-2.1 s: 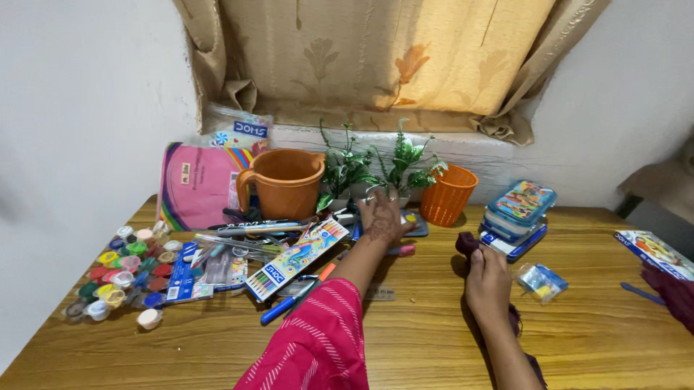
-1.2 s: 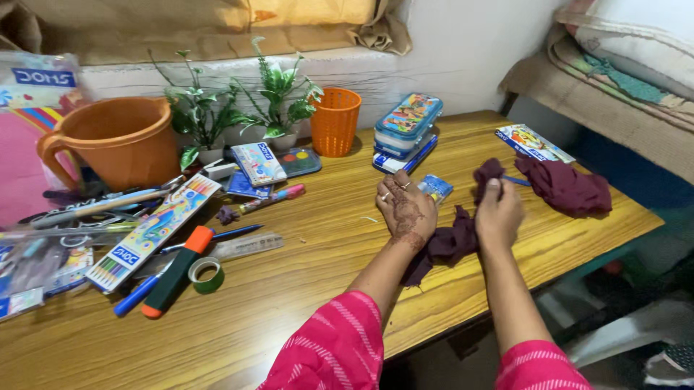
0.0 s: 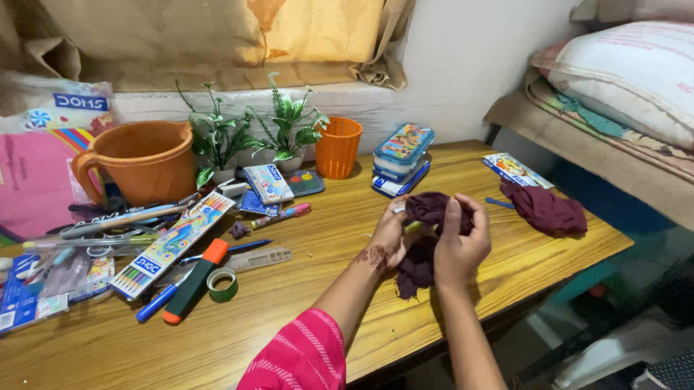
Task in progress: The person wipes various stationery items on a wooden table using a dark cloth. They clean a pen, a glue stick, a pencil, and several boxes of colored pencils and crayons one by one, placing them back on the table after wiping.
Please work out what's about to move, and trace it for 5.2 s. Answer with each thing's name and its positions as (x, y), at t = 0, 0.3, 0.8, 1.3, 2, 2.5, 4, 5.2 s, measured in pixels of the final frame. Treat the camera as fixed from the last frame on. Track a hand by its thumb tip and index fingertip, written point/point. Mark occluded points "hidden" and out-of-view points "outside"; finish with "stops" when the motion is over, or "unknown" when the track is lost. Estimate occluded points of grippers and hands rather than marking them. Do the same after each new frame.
dark maroon wiping cloth: (425, 230) (394, 222) (411, 253) (418, 256) (435, 239) (367, 184) (514, 156) (535, 211)
small clear and blue stationery packet: (403, 214) (403, 217) (403, 220) (409, 196) (391, 203) (353, 191) (250, 192) (250, 192)
left hand: (409, 211)/(413, 196) (398, 204)/(413, 198) (399, 216)/(403, 201) (396, 190)/(417, 193) (390, 191)/(393, 180) (360, 184)/(364, 175) (411, 169)/(398, 149) (522, 177)/(505, 158)
right hand: (460, 201)/(464, 200) (401, 217)/(401, 202) (429, 199)/(428, 200) (430, 215)/(429, 198) (455, 184)/(457, 181) (358, 218)/(357, 189) (541, 110)/(544, 115) (569, 181)/(565, 189)

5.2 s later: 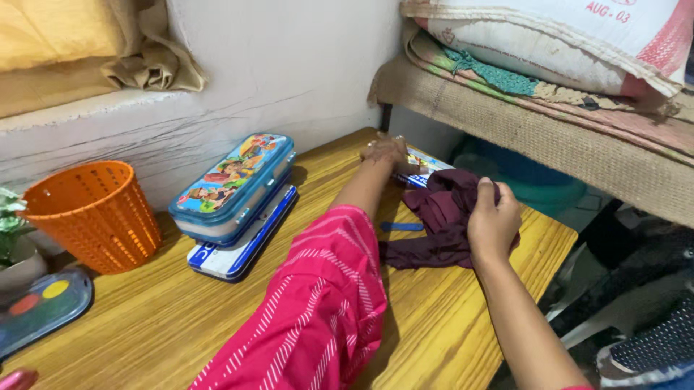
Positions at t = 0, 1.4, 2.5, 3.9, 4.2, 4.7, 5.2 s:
dark maroon wiping cloth: (450, 230) outside outside outside outside (215, 371) outside
DOMS oil pastels box: (421, 167) outside outside outside outside outside outside
left hand: (427, 174)/(402, 146) outside outside outside outside outside outside
right hand: (487, 178)/(484, 187) outside (298, 337)/(298, 306) outside outside (218, 321)/(230, 293) (173, 349)/(183, 315)

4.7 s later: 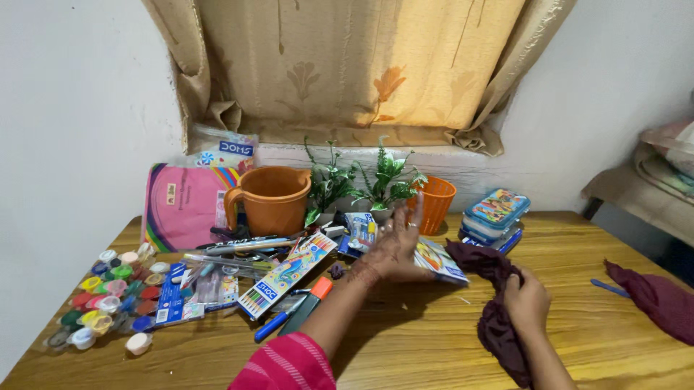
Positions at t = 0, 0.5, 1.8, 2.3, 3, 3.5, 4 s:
dark maroon wiping cloth: (497, 298) (499, 296) (652, 345) (654, 339) (489, 283) (453, 304) (463, 314)
DOMS oil pastels box: (434, 261) (385, 220) (375, 225) stops
short blue pen: (609, 288) (609, 288) hidden (554, 264) (473, 257) (392, 209) hidden
left hand: (434, 278)/(418, 193) (372, 249)/(367, 210) (593, 290)/(591, 276) (551, 270)/(549, 273) (480, 259)/(489, 248) (377, 207)/(388, 207) (333, 250)/(343, 222)
right hand: (514, 271)/(515, 263) (506, 270)/(510, 258) outside outside (501, 247)/(501, 235) (440, 250)/(443, 240) (449, 321)/(461, 270)

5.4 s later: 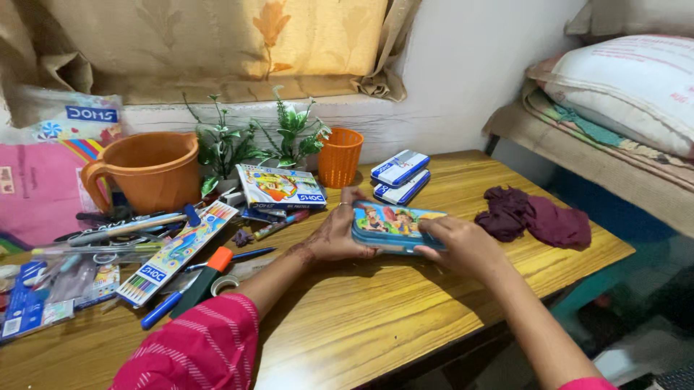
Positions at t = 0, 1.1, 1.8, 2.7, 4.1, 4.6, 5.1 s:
blue cartoon pencil case: (398, 225) (404, 237) (401, 223) (417, 218) (429, 211) (394, 208) (424, 198)
bunch of pens and pencils: hidden (359, 227) (359, 227) (379, 215) (418, 205) (398, 197) (360, 233)
left hand: (377, 252)/(363, 193) (371, 264)/(341, 175) (372, 257)/(324, 171) (390, 248)/(356, 162) (408, 233)/(373, 161) (381, 193)/(364, 177) (396, 231)/(386, 214)
right hand: (416, 251)/(420, 226) (431, 192)/(440, 189) (369, 250)/(379, 219) (383, 237)/(406, 222) (429, 241)/(431, 225) (412, 236)/(419, 224) (382, 267)/(373, 231)

